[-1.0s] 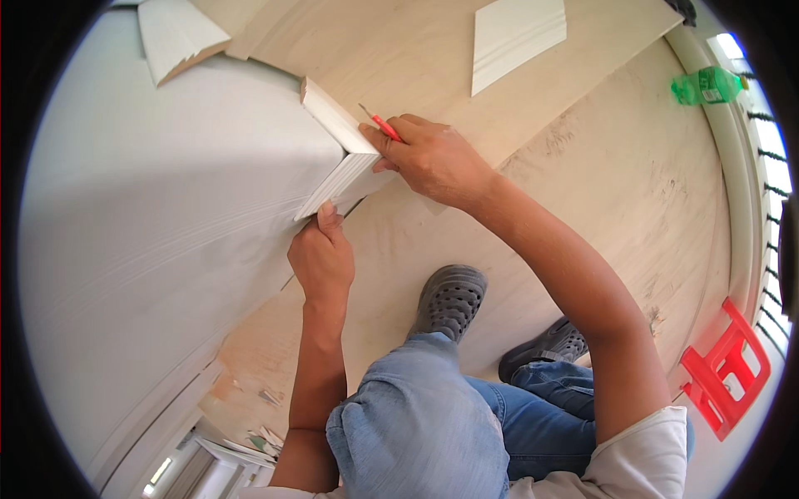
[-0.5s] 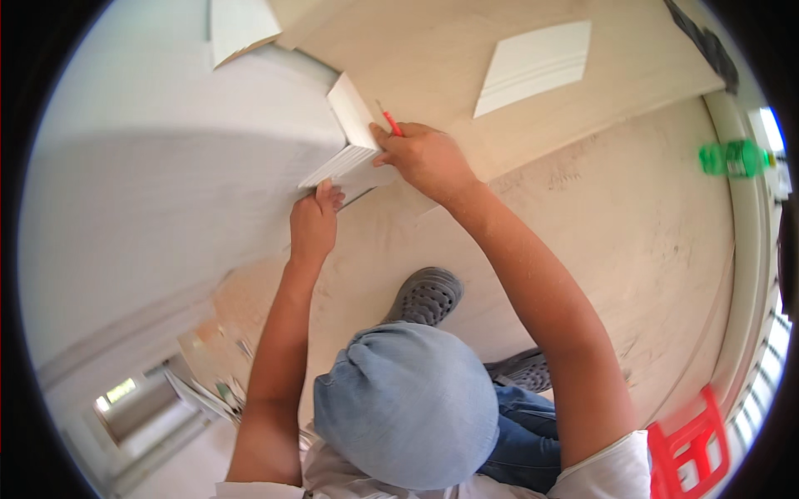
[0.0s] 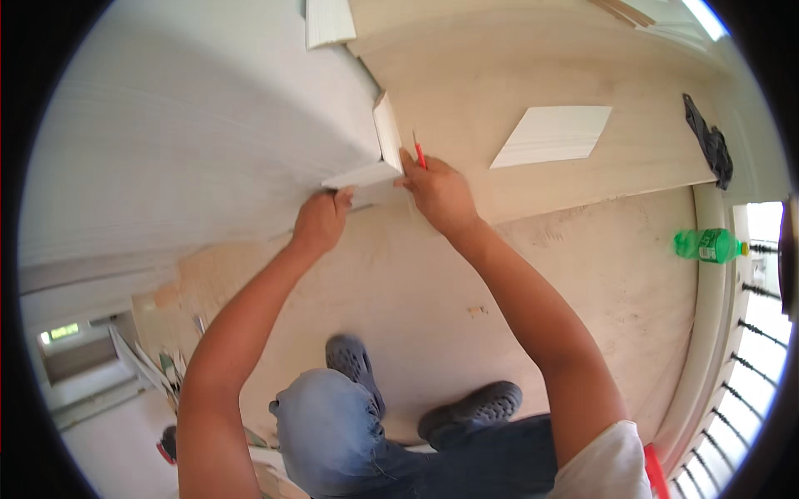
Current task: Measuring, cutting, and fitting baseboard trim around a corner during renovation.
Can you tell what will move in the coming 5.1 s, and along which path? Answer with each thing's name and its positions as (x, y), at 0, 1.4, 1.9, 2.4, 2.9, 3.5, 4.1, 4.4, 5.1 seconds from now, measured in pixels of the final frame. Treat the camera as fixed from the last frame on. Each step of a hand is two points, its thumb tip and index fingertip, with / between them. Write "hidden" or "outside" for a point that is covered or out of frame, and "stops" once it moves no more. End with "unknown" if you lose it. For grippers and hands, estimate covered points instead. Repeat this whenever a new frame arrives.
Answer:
red pencil: (419, 153) (440, 135) (438, 136) (431, 141) (431, 142) (434, 138) (435, 136) (434, 136) (422, 134)
white grooved baseboard piece: (362, 178) (390, 168) (393, 165) (389, 168) (388, 169) (391, 165) (392, 166) (390, 167) (370, 168)
small white mitered trim piece: (388, 130) hidden hidden (411, 132) (411, 132) (414, 130) (416, 131) (413, 130) (391, 122)
left hand: (348, 187)/(342, 205) (379, 169)/(373, 209) (372, 171)/(379, 192) (365, 172)/(375, 188) (368, 172)/(377, 189) (372, 169)/(378, 184) (372, 171)/(378, 186) (369, 171)/(373, 189) (360, 171)/(366, 195)
right hand: (402, 181)/(406, 152) (419, 165)/(420, 144) (416, 167)/(418, 145) (413, 171)/(414, 143) (413, 173)/(416, 145) (415, 174)/(417, 145) (416, 173)/(416, 149) (415, 173)/(416, 146) (406, 177)/(406, 154)

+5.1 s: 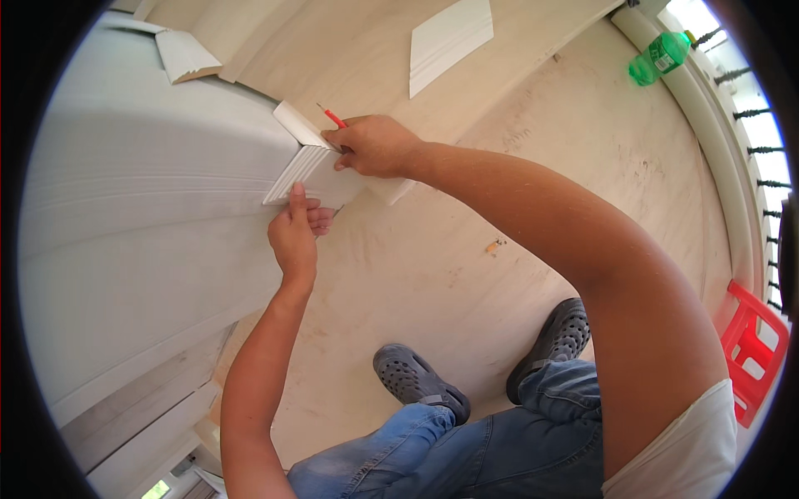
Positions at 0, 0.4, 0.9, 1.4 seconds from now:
red pencil: (333, 117) (331, 111) (309, 94) (387, 23)
small white mitered trim piece: (300, 125) (299, 124) (298, 121) (333, 78)
right hand: (343, 164)/(331, 144) (349, 155)/(331, 146) (328, 152)/(325, 130) (372, 71)/(387, 81)

